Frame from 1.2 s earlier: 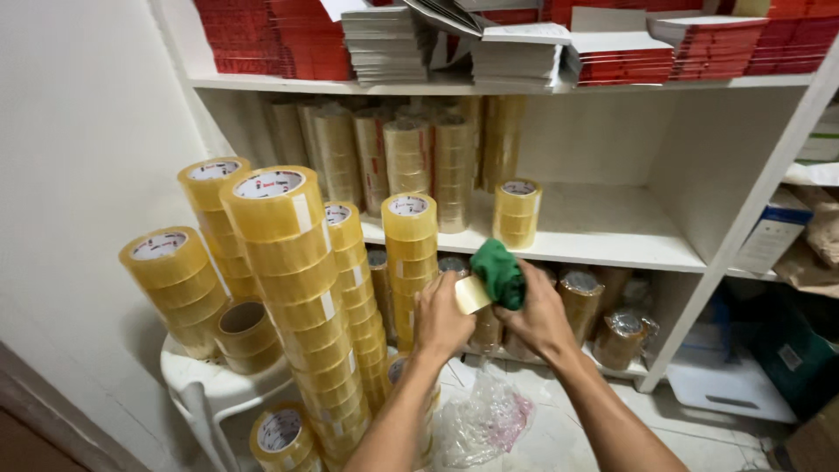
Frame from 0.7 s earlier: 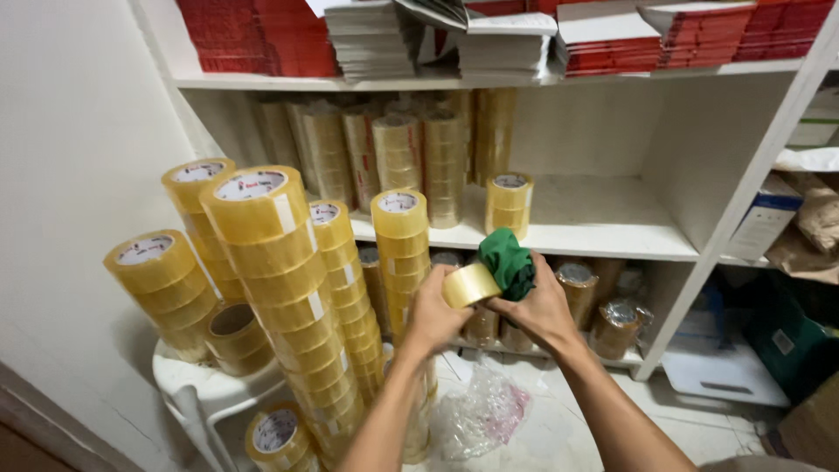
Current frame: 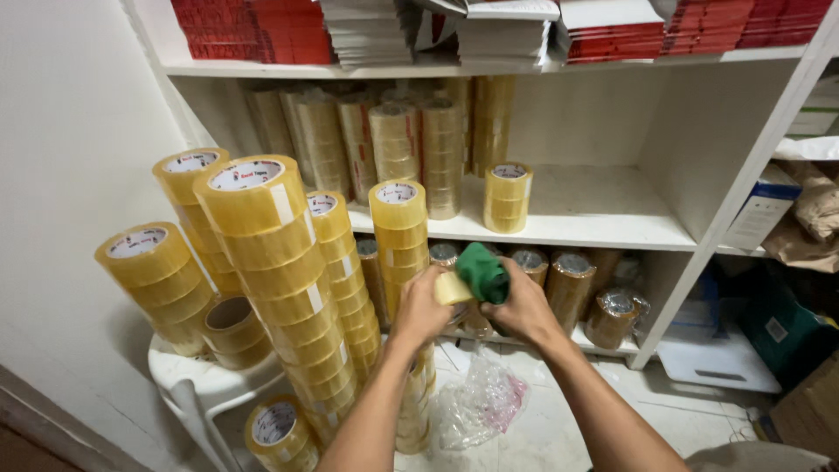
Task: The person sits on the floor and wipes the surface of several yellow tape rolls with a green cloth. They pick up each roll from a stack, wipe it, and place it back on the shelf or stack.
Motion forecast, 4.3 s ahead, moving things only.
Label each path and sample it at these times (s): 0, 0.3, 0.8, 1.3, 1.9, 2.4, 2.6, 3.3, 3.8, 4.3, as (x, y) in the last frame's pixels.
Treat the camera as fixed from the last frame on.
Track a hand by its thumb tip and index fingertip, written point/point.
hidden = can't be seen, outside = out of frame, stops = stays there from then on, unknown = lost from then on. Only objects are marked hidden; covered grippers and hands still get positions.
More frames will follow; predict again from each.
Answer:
yellow tape roll: (455, 291) (457, 281) (462, 286) (446, 287) (472, 323) (449, 287) (462, 290) (452, 275) (432, 268) (435, 272)
green cloth: (482, 273) (483, 265) (479, 264) (485, 260) (473, 269) (488, 253) (478, 255) (492, 261) (476, 262) (463, 269)
left hand: (448, 307)/(451, 275) (455, 296)/(452, 264) (462, 304)/(459, 275) (437, 283)/(430, 256) (467, 313)/(472, 302) (443, 286)/(435, 266) (469, 304)/(466, 270) (420, 247)/(442, 260) (393, 248)/(416, 257) (400, 248)/(425, 255)
right hand: (478, 309)/(490, 260) (478, 304)/(496, 246) (497, 307)/(487, 249) (491, 301)/(498, 249) (499, 303)/(481, 257) (475, 297)/(502, 243) (491, 306)/(489, 242) (494, 295)/(508, 241) (487, 298)/(485, 246) (475, 315)/(460, 254)

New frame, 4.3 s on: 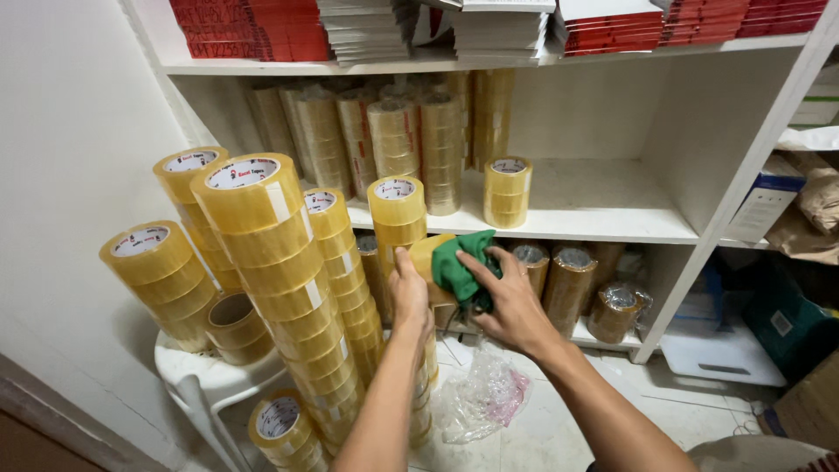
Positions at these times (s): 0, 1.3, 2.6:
yellow tape roll: (435, 270) (472, 271) (486, 239)
green cloth: (463, 267) (492, 314) (501, 262)
left hand: (401, 247)/(426, 253) (487, 275)/(475, 244) (475, 258)/(454, 233)
right hand: (475, 314)/(459, 253) (466, 298)/(482, 286) (494, 251)/(508, 248)

